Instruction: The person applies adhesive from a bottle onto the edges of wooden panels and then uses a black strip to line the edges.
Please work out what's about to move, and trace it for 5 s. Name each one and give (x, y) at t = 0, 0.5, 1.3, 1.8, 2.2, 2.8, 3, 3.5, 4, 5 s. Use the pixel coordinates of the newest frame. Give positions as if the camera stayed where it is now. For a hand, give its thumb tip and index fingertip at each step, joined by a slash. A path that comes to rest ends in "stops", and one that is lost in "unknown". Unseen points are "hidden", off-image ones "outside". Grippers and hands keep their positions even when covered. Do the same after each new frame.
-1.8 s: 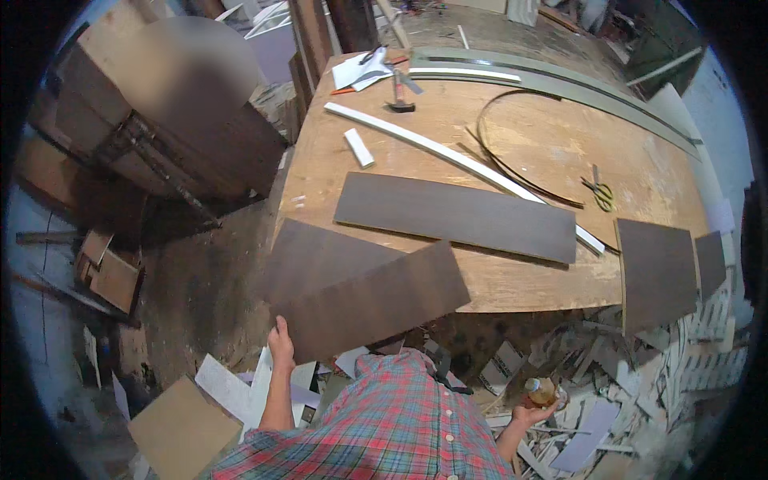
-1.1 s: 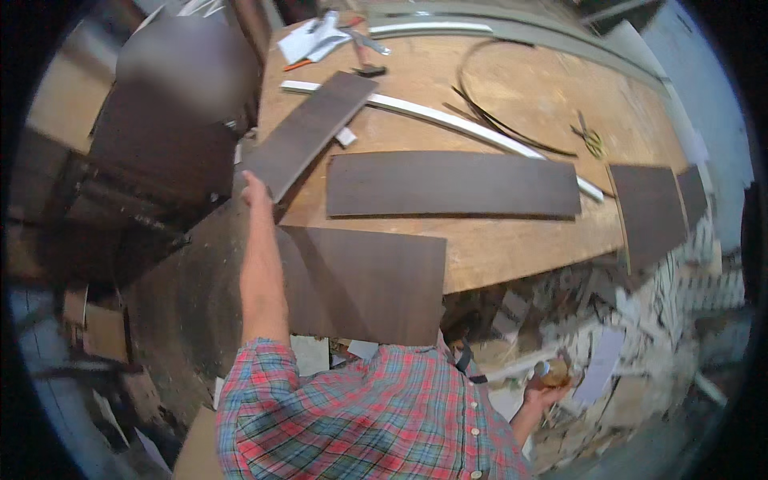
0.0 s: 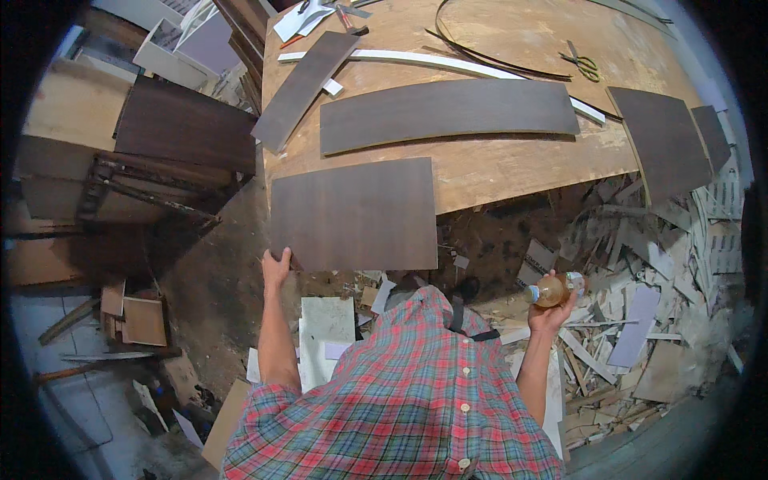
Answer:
wide dark wood panel with white back: (353, 216) (339, 228) (338, 227) (315, 216) (333, 170) (531, 211) (503, 225) (429, 206) (407, 170) (566, 212)
plastic bottle of amber adhesive: (553, 289) (553, 303) (561, 281) (572, 293) (573, 297) (561, 362) (545, 379) (529, 329) (492, 213) (568, 270)
left hand: (286, 249)/(266, 250) (357, 250)/(360, 257) (360, 256)/(363, 249) (351, 260)/(350, 254) (305, 209)/(323, 184) (526, 175)/(520, 200) (501, 205)/(493, 229) (435, 189)/(435, 213) (400, 191)/(414, 195) (400, 194)/(416, 170)
right hand: (576, 290)/(560, 274) (572, 305)/(561, 290) (582, 280)/(569, 265) (595, 294)/(580, 278) (592, 302)/(579, 284) (572, 375)/(574, 355) (551, 395)/(556, 375) (540, 345)/(542, 321) (520, 220)/(502, 194) (584, 279)/(576, 259)

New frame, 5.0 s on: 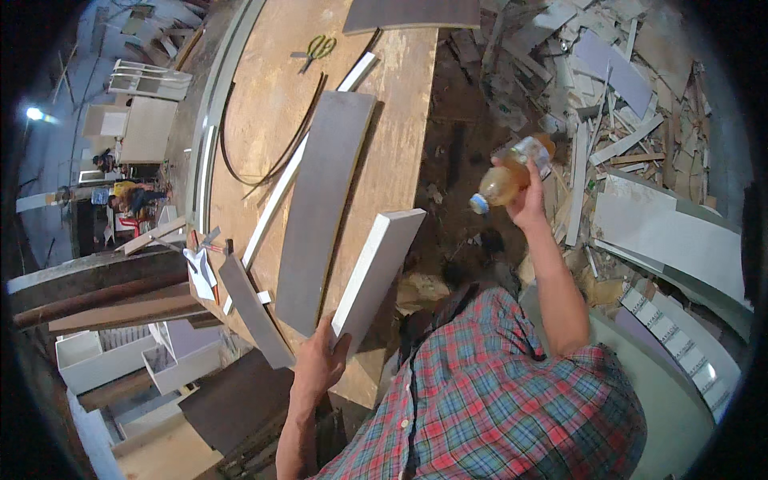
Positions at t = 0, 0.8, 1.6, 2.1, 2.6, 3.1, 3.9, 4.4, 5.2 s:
plastic bottle of amber adhesive: (514, 174) (465, 169) (463, 173) (467, 165) (461, 130) (466, 145) (468, 170) (460, 162) (460, 165)
right hand: (531, 160)/(507, 157) (461, 167)/(461, 160) (457, 170)/(457, 164) (463, 166)/(459, 156) (468, 128)/(441, 116) (465, 152)/(450, 133) (462, 166)/(465, 159) (458, 162)/(454, 153) (457, 164)/(457, 152)

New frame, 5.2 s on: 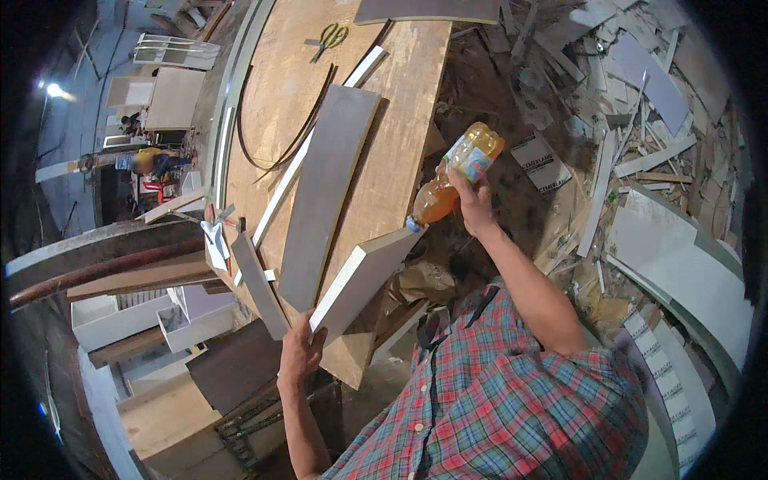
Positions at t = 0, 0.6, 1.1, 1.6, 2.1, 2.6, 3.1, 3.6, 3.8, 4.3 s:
wide dark wood panel with white back: (358, 284) (359, 286) (320, 314) (298, 389) (352, 348) (343, 344) (344, 338) (343, 333) stops
plastic bottle of amber adhesive: (456, 174) (466, 179) (518, 202) (542, 164) (522, 189) (517, 223) (438, 236) (436, 231) (434, 227) (415, 241)
left hand: (324, 330)/(316, 312) (323, 332)/(317, 315) (294, 357)/(271, 337) (261, 421)/(263, 418) (296, 384)/(300, 380) (326, 368)/(320, 349) (330, 352)/(323, 337) stops
right hand: (452, 174)/(457, 159) (457, 179)/(461, 171) (532, 187)/(524, 188) (549, 153)/(537, 153) (532, 176)/(515, 174) (533, 211)/(515, 204) (436, 233)/(443, 219) (430, 228)/(437, 214) (425, 226)/(434, 212) (410, 240)/(415, 222)

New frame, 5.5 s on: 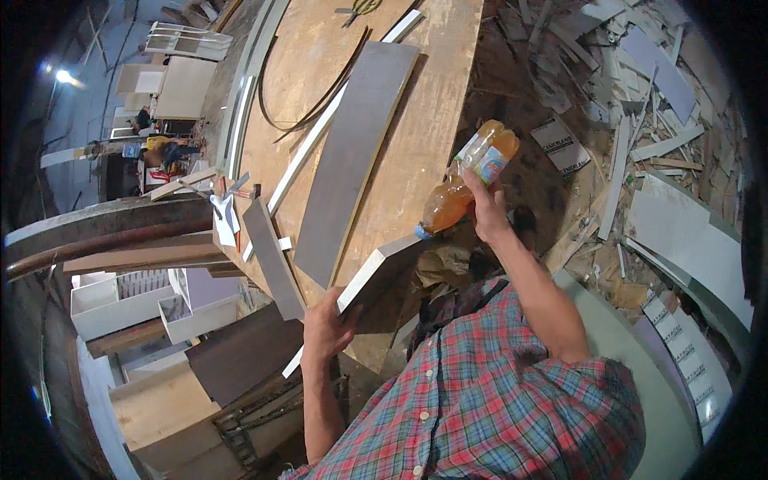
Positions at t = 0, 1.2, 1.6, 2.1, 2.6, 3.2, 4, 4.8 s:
wide dark wood panel with white back: (368, 292) (372, 287) (370, 290) (370, 297) (354, 315) (346, 308) (335, 333) (341, 309)
plastic bottle of amber adhesive: (469, 178) (470, 179) (483, 183) (464, 169) (485, 112) (248, 239) (235, 369) (255, 292)
left hand: (357, 309)/(347, 292) (357, 306)/(345, 295) (357, 308)/(346, 293) (362, 303)/(352, 287) (321, 344)/(308, 336) (318, 346)/(304, 337) (313, 344)/(300, 335) (316, 340)/(302, 329)
right hand: (469, 174)/(471, 161) (466, 175)/(469, 164) (478, 176)/(479, 175) (470, 164)/(461, 148) (519, 90)/(471, 71) (230, 244)/(230, 221) (245, 376)/(229, 364) (273, 308)/(252, 284)

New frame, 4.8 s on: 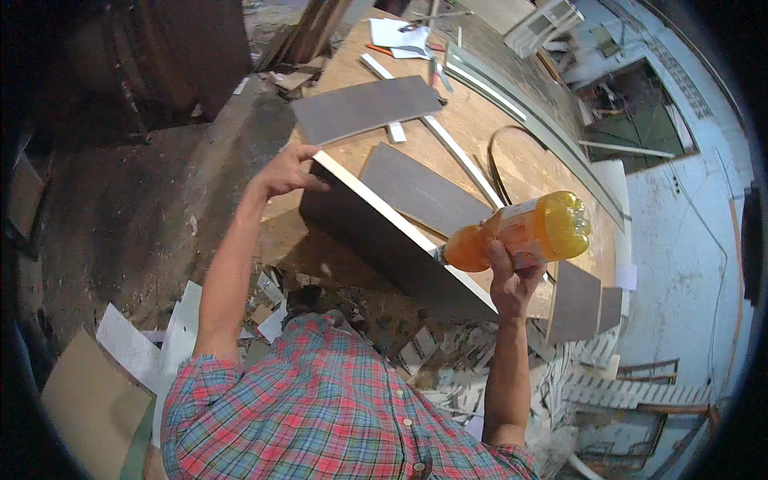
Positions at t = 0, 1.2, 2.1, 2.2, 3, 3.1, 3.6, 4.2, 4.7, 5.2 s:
wide dark wood panel with white back: (390, 244) (390, 248) (394, 255) (394, 255) (385, 243) (383, 243) (383, 249) (374, 244) stops
plastic bottle of amber adhesive: (516, 235) (552, 293) (570, 332) (568, 330) (460, 183) (449, 165) (502, 237) (417, 139) (359, 91) (499, 226)
left hand: (325, 191)/(334, 166) (307, 186)/(318, 165) (307, 186)/(314, 169) (306, 186)/(314, 169) (327, 195)/(336, 171) (330, 194)/(338, 170) (328, 199)/(335, 176) (332, 196)/(342, 175) (336, 198)/(343, 174) (329, 199)/(336, 178)
right hand: (495, 245)/(513, 222) (524, 300)/(543, 286) (555, 332)/(567, 321) (554, 331)/(566, 319) (426, 207)/(449, 170) (415, 190)/(438, 152) (473, 252)/(500, 218) (391, 166)/(405, 131) (335, 119)/(349, 83) (468, 245)/(491, 214)

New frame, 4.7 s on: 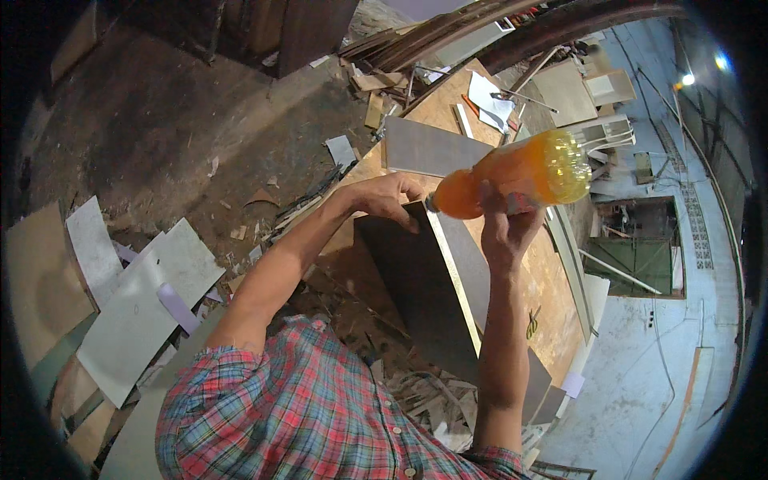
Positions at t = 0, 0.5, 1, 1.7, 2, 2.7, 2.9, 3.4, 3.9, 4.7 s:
plastic bottle of amber adhesive: (510, 178) (532, 313) (494, 163) (553, 403) (533, 411) (529, 439) (528, 432) (536, 409) (529, 390) (533, 380)
left hand: (411, 232)/(423, 213) (406, 231)/(417, 214) (413, 230)/(423, 216) (386, 209)/(402, 192) (373, 197)/(385, 186) (379, 212)/(387, 199) (378, 214)/(387, 201) (383, 219)/(395, 205) (390, 226)/(402, 212) (382, 218)/(388, 203)
right hand: (481, 187)/(504, 165) (505, 319)/(529, 302) (454, 176)/(486, 151) (556, 405)/(566, 399) (522, 403)/(539, 413) (543, 461)/(545, 440) (538, 432)/(546, 445) (530, 403)/(547, 421) (521, 383)/(546, 400) (513, 373)/(548, 385)

